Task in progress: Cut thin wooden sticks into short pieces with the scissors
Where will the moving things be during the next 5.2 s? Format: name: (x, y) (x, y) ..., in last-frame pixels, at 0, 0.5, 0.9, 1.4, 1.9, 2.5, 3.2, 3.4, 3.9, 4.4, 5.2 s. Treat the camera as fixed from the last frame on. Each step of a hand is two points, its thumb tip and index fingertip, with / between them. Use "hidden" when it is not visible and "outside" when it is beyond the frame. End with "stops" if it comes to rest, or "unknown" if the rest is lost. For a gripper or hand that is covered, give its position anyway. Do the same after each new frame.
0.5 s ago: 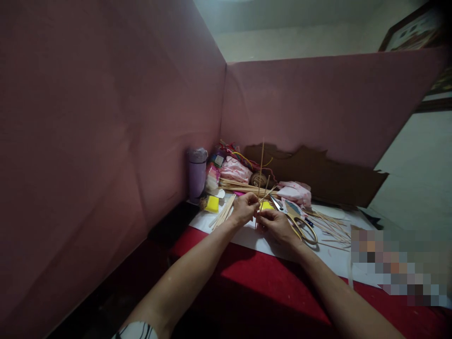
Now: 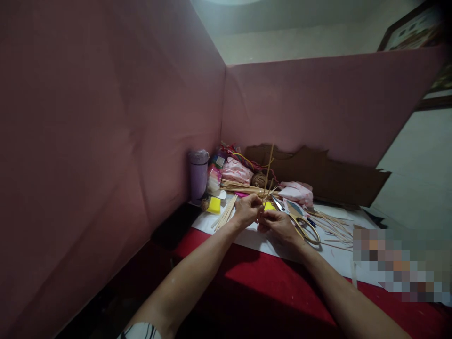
gold-handled scissors: (295, 223) (295, 223) (295, 223) (295, 223) (295, 223) (295, 223) (291, 211) (330, 224) (307, 211) (304, 207) (302, 205)
bunch of thin wooden sticks: (266, 186) (269, 183) (265, 184) (267, 186) (271, 181) (262, 181) (261, 181) (262, 182) (268, 188) (271, 194) (272, 196)
right hand: (258, 218)/(259, 223) (256, 218)/(258, 226) (257, 218)/(258, 224) (255, 219)/(258, 225) (257, 217)/(258, 224) (257, 216)/(258, 222) (298, 222)/(295, 212) (313, 217)/(315, 206) (299, 224)/(301, 215) (298, 213)/(295, 211) (301, 211)/(291, 212)

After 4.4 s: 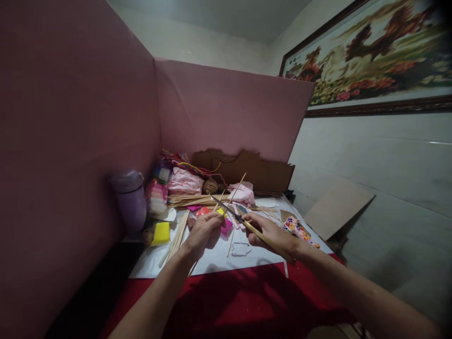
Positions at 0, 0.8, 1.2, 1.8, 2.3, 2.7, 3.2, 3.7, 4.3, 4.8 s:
gold-handled scissors: (249, 227) (247, 226) (247, 227) (243, 235) (244, 235) (244, 237) (250, 239) (252, 244) (253, 236) (243, 218)
bunch of thin wooden sticks: (220, 218) (221, 220) (220, 217) (216, 222) (215, 215) (216, 219) (219, 217) (224, 220) (210, 212) (218, 218)
left hand: (226, 219)/(221, 225) (226, 219)/(222, 226) (224, 219)/(222, 227) (219, 219)/(212, 232) (218, 214)/(215, 227) (217, 217)/(213, 230) (223, 217)/(221, 226) (225, 222)/(216, 231) (217, 212)/(211, 220) (223, 214)/(219, 224)
right hand: (244, 238)/(242, 228) (247, 236)/(239, 230) (241, 238)/(240, 234) (235, 248)/(237, 239) (236, 247)/(238, 239) (234, 252)/(239, 243) (240, 259)/(241, 238) (247, 270)/(239, 236) (241, 242)/(243, 229) (244, 211)/(242, 210)

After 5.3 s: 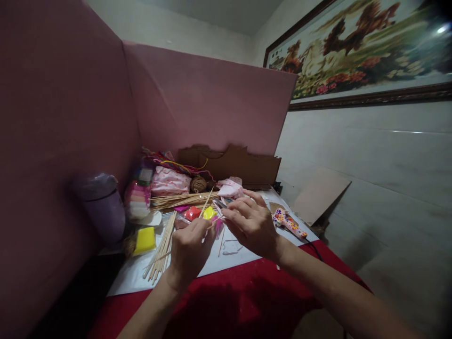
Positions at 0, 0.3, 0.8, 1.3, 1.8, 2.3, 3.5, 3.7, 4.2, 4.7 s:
gold-handled scissors: (220, 205) (220, 205) (220, 205) (220, 205) (220, 205) (237, 217) (233, 233) (233, 233) (233, 234) (235, 236)
bunch of thin wooden sticks: (201, 231) (205, 232) (206, 233) (200, 234) (185, 230) (192, 227) (197, 221) (199, 217) stops
left hand: (212, 226)/(211, 235) (213, 228)/(211, 231) (213, 227)/(208, 237) (209, 224)/(203, 235) (200, 216)/(199, 223) (202, 212)/(202, 222) (205, 215)/(198, 226) stops
right hand: (227, 218)/(222, 214) (225, 219)/(224, 217) (224, 221)/(225, 221) (219, 222)/(223, 227) (243, 200)/(240, 196) (242, 225)/(240, 214) (225, 249)/(232, 240) (225, 247)/(231, 238) (224, 249)/(230, 237) (221, 252)/(232, 241)

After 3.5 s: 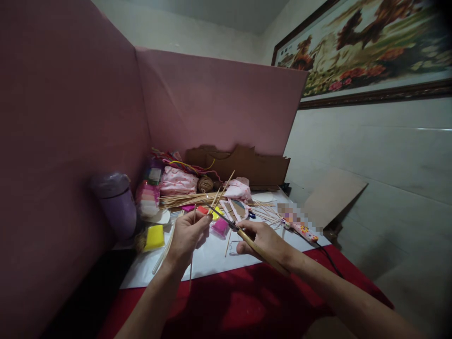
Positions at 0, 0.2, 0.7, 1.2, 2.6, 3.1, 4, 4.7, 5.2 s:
gold-handled scissors: (241, 234) (241, 233) (241, 234) (242, 236) (233, 241) (233, 241) (233, 239) (232, 245) (232, 247)
bunch of thin wooden sticks: (205, 220) (206, 217) (209, 219) (209, 217) (198, 229) (199, 230) (198, 230) stops
right hand: (232, 249)/(239, 241) (232, 247)/(238, 239) (231, 249)/(237, 237) (229, 252)/(239, 241) (218, 250)/(229, 242) (218, 248)/(231, 245) (219, 239)/(226, 248) (216, 248)/(226, 245) (215, 251)/(227, 248)

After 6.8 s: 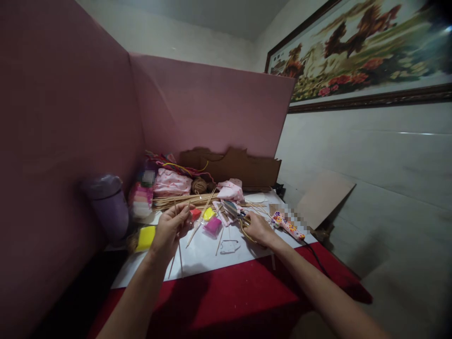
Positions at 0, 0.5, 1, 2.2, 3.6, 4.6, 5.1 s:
gold-handled scissors: (239, 218) (239, 230) stops
bunch of thin wooden sticks: (177, 235) (185, 226) (201, 223) (200, 217) (196, 200) (253, 244) (199, 200)
left hand: (192, 206)/(192, 209) (184, 205)/(187, 214) (204, 219)/(203, 227) (192, 208)/(197, 211) (205, 221)/(204, 226) (223, 248)/(226, 251) (203, 228)/(206, 236)
right hand: (242, 226)/(244, 220) (210, 232)/(206, 230) (198, 233)/(198, 241) (200, 226)/(203, 236) (202, 227)/(198, 232) (197, 227)/(201, 228) (187, 213)/(186, 225)

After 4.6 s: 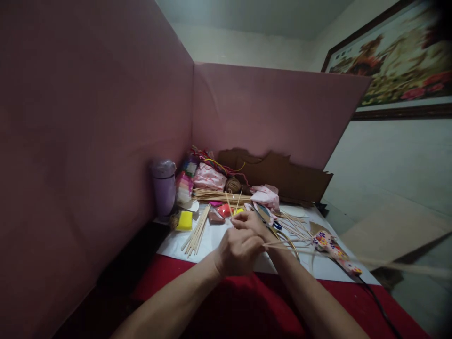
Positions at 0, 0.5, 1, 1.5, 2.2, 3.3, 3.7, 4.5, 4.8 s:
bunch of thin wooden sticks: (297, 252) (243, 193) (228, 166) (244, 198) stops
left hand: (261, 246)/(263, 251) (244, 220)/(245, 229) (249, 182)/(248, 192) (246, 221)/(243, 228) (243, 229)/(241, 234) (239, 218)/(242, 214) (253, 202)/(251, 200) (253, 203)/(247, 206) (253, 204)/(247, 204)
right hand: (232, 220)/(234, 223) (226, 204)/(222, 215) (220, 227)/(210, 237) (250, 203)/(244, 208) (244, 216)/(244, 217) (242, 216)/(243, 220) (241, 217)/(243, 222) (255, 214)/(255, 219) (272, 240)/(272, 226)

